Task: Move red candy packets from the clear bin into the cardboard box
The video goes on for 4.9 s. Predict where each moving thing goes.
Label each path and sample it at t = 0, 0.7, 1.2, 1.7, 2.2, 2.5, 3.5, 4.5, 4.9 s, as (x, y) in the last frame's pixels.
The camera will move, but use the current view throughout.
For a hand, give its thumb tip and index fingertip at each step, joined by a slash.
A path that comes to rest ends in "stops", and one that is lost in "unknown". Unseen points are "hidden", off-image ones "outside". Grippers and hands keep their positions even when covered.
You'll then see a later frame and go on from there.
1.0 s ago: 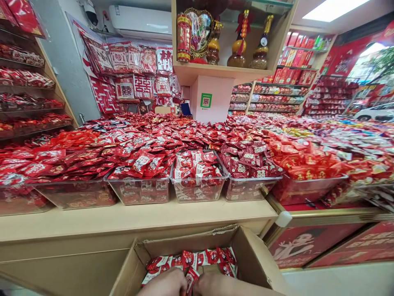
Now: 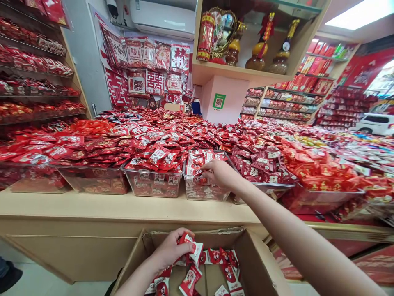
left hand: (194, 247)/(194, 237) (192, 248)/(194, 238) (191, 250)/(193, 238) (191, 249)/(193, 239) (189, 251)/(193, 240) (189, 251)/(193, 240) (188, 253)/(193, 242) stops
right hand: (205, 172)/(201, 170) (206, 172)/(205, 173) (208, 168)/(205, 167) (217, 170)/(218, 172) (215, 167)/(213, 166) (212, 164)/(211, 164) (198, 167)/(193, 169) (199, 168)/(196, 169) (198, 165)/(193, 163)

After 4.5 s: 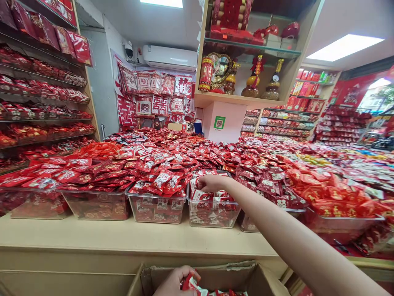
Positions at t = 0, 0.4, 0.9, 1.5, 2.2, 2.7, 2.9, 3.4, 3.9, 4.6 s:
bunch of red and white candy packets: (193, 286) (194, 288) (194, 289) (195, 291) (195, 292) (192, 287) (193, 287) (201, 278) (216, 266) (209, 285)
red and white candy packet: hidden hidden hidden hidden hidden hidden hidden hidden (223, 255) (219, 268)
left hand: outside/(199, 282) outside/(199, 282) outside/(200, 284) outside/(200, 281) outside/(201, 284) outside/(199, 285) outside/(198, 283) (201, 280)/(201, 265) (225, 265)/(220, 250) (211, 260)/(212, 262)
right hand: (205, 191)/(201, 192) (204, 187)/(199, 185) (206, 191)/(204, 188) (204, 186)/(202, 185) (224, 186)/(216, 185) (223, 178)/(220, 176) (220, 177)/(214, 173) (220, 254)/(212, 245) (236, 261)/(234, 252) (228, 267)/(227, 267)

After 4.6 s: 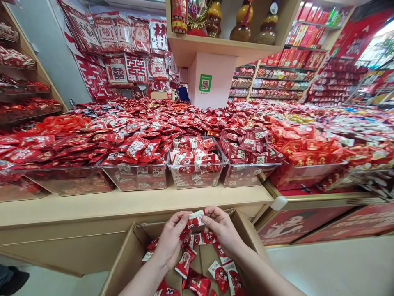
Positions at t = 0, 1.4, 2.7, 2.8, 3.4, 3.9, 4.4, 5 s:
bunch of red and white candy packets: (187, 233) (186, 232) hidden hidden (180, 226) (184, 229) (186, 230) hidden
red and white candy packet: (196, 220) (197, 232) hidden hidden hidden hidden hidden hidden
red and white candy packet: hidden hidden hidden hidden (183, 223) (189, 225) (194, 221) (190, 215)
left hand: (189, 215)/(190, 216) (190, 223)/(196, 223) unknown
right hand: (203, 218)/(204, 218) (194, 231)/(198, 226) (211, 144)/(207, 144) (210, 146)/(208, 148) (191, 191)/(187, 188) (193, 216)/(197, 219) (191, 220)/(195, 216) (195, 219)/(193, 215)

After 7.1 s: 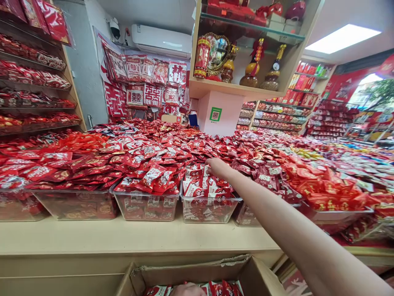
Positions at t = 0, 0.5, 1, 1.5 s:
right hand: (209, 171)/(207, 167) (231, 179)/(225, 182) (221, 181)/(214, 182) (225, 190)/(216, 192)

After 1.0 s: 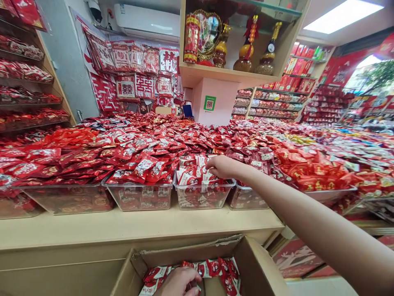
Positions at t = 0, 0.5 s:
right hand: (213, 169)/(206, 170) (217, 177)/(208, 180)

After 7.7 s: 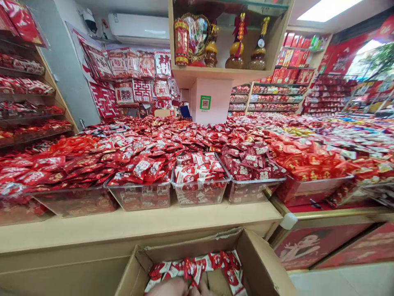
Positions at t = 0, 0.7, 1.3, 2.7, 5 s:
dark red candy packet with white label: hidden (194, 269) (190, 256) (198, 240) (192, 237)
left hand: (193, 287)/(193, 284) (182, 278)/(189, 269) (191, 246)/(189, 250) (197, 252)/(203, 250) unknown

